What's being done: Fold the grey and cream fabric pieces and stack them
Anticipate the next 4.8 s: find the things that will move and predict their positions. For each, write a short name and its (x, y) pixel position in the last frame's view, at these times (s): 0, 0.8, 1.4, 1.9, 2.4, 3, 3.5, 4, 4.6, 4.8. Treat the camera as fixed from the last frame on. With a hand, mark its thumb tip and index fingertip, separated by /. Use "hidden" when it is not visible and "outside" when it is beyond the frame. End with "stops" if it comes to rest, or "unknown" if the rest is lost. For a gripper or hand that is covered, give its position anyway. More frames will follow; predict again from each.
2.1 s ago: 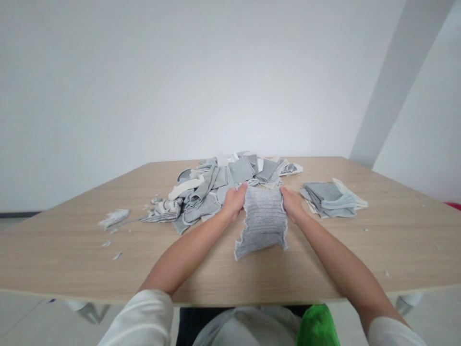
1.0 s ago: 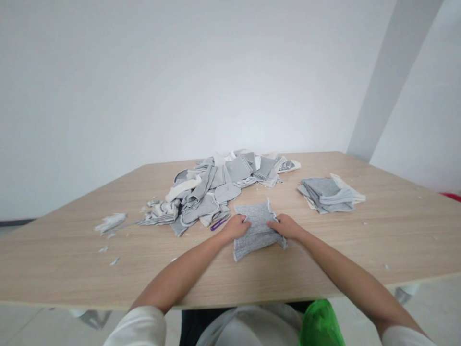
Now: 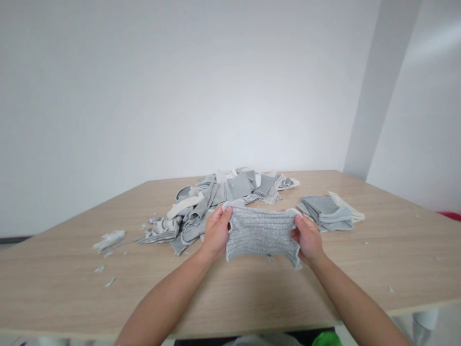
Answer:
grey ribbed fabric piece: (263, 233) (264, 229) (263, 247) (267, 235) (264, 239) (262, 250) (267, 248) (274, 251) stops
left hand: (232, 208)/(236, 208) (258, 242)/(255, 209) (235, 237)/(239, 224) (245, 229)/(248, 218) (242, 227)/(243, 215) (244, 258)/(250, 256) (244, 249)/(248, 248) (256, 257)/(254, 258) (255, 273)/(260, 254) (256, 272)/(259, 257)
right hand: (296, 216)/(285, 218) (272, 229)/(281, 201) (281, 240)/(273, 224) (285, 233)/(281, 221) (284, 232)/(284, 223) (277, 265)/(274, 264) (261, 272)/(256, 255) (262, 274)/(261, 271) (262, 271)/(262, 268) (262, 270)/(261, 268)

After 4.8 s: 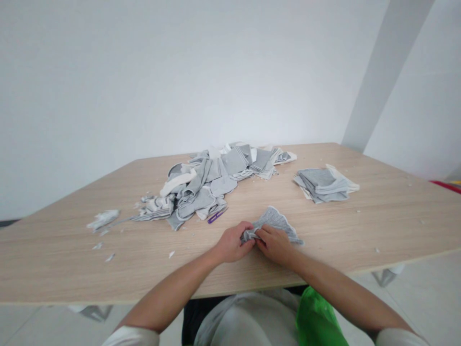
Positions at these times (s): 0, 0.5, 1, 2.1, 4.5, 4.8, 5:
grey ribbed fabric piece: (272, 224) (256, 225) (246, 235) (241, 233) (255, 231) stops
left hand: (252, 243)/(254, 229) (235, 231)/(239, 225) (222, 232)/(225, 227) (224, 236)/(226, 231) (229, 328)/(241, 306) (223, 327)/(223, 331) (230, 333)/(235, 327)
right hand: (257, 241)/(256, 239) (266, 236)/(264, 233) (268, 257)/(267, 255) (263, 251)/(257, 245) (272, 249)/(273, 233) stops

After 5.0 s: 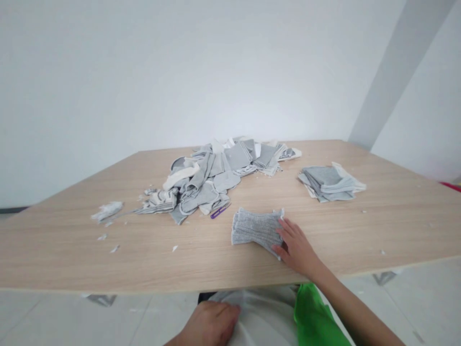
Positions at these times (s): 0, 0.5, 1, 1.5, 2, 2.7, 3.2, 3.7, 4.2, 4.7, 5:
grey ribbed fabric piece: (258, 229) (260, 225) (258, 231) (256, 232) (254, 230) (253, 231) (253, 233) (252, 235) (254, 240) stops
left hand: (234, 326)/(238, 320) (247, 250)/(254, 238) (242, 223)/(240, 221) (238, 213)/(234, 220) (233, 213)/(234, 214) (232, 214)/(230, 215) (234, 217)/(229, 214) (233, 217)/(229, 210) (259, 219)/(259, 214) (259, 219)/(263, 218) (261, 221)/(263, 214)
right hand: (276, 247)/(275, 231) (275, 256)/(269, 248) (281, 238)/(276, 231) (271, 211)/(277, 218) (274, 216)/(276, 217) (274, 214)/(276, 214) (268, 214)/(271, 208) (268, 218)/(268, 217) (267, 220)/(264, 206) (262, 221)/(260, 217) (261, 224)/(259, 223)

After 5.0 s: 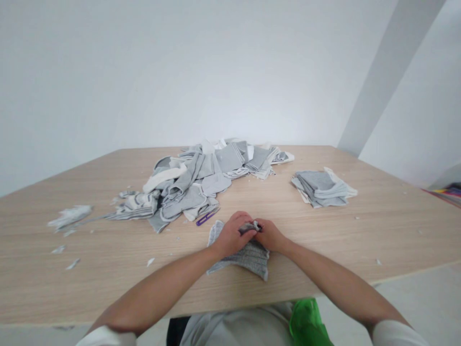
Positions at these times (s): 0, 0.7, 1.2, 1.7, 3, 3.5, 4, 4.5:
left hand: (252, 230)/(255, 223) (247, 224)/(248, 229) (235, 216)/(238, 218) (224, 205)/(227, 209) (249, 231)/(251, 230) (250, 235)/(254, 234) (251, 238)/(253, 232) (251, 238)/(256, 230)
right hand: (252, 233)/(250, 232) (250, 233)/(251, 234) (250, 234)/(254, 234) (250, 239)/(248, 228) (256, 232)/(255, 236) (258, 234)/(259, 236) (257, 238)/(257, 237) (259, 238)/(252, 237)

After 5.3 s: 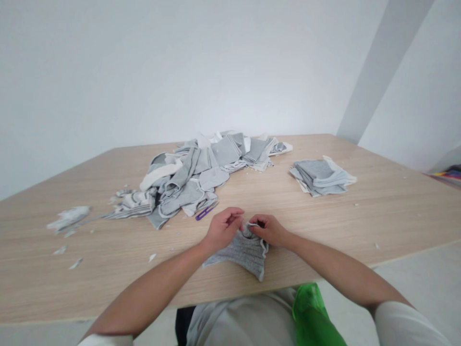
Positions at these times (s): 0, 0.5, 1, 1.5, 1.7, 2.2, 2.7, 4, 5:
purple thread snips: (206, 211) hidden hidden hidden hidden hidden hidden (225, 215) (241, 221)
left hand: (242, 219)/(243, 214) (234, 209)/(233, 204) (221, 204)/(221, 198) (224, 204)/(223, 201) (224, 201)/(222, 197) (229, 203)/(227, 197) (211, 204)/(209, 204) (220, 222)/(218, 223) (233, 225)/(230, 226)
right hand: (251, 229)/(248, 229) (251, 229)/(249, 230) (252, 229)/(249, 230) (251, 228)/(250, 232) (252, 223)/(252, 229) (227, 210)/(224, 214) (236, 187)/(234, 191) (241, 179)/(239, 183) (242, 179)/(241, 182)

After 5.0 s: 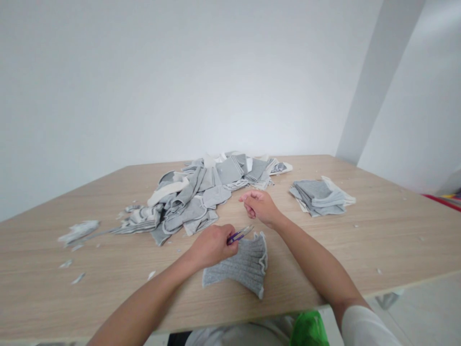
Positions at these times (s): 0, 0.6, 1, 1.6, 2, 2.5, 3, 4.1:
purple thread snips: (238, 235) (214, 223) (212, 227) (210, 228) (211, 230) hidden hidden hidden
left hand: (233, 242)/(230, 243) (214, 229)/(210, 229) (211, 231)/(208, 229) (210, 232)/(206, 232) (212, 235)/(207, 234) (216, 230)/(212, 236) (224, 237)/(218, 241) (213, 232)/(212, 239)
right hand: (242, 197)/(241, 200) (262, 192)/(258, 189) (256, 189)/(262, 181) (265, 209)/(262, 212) (240, 250)/(236, 235) (244, 254)/(241, 249) (254, 241)/(262, 237) (256, 238)/(253, 236)

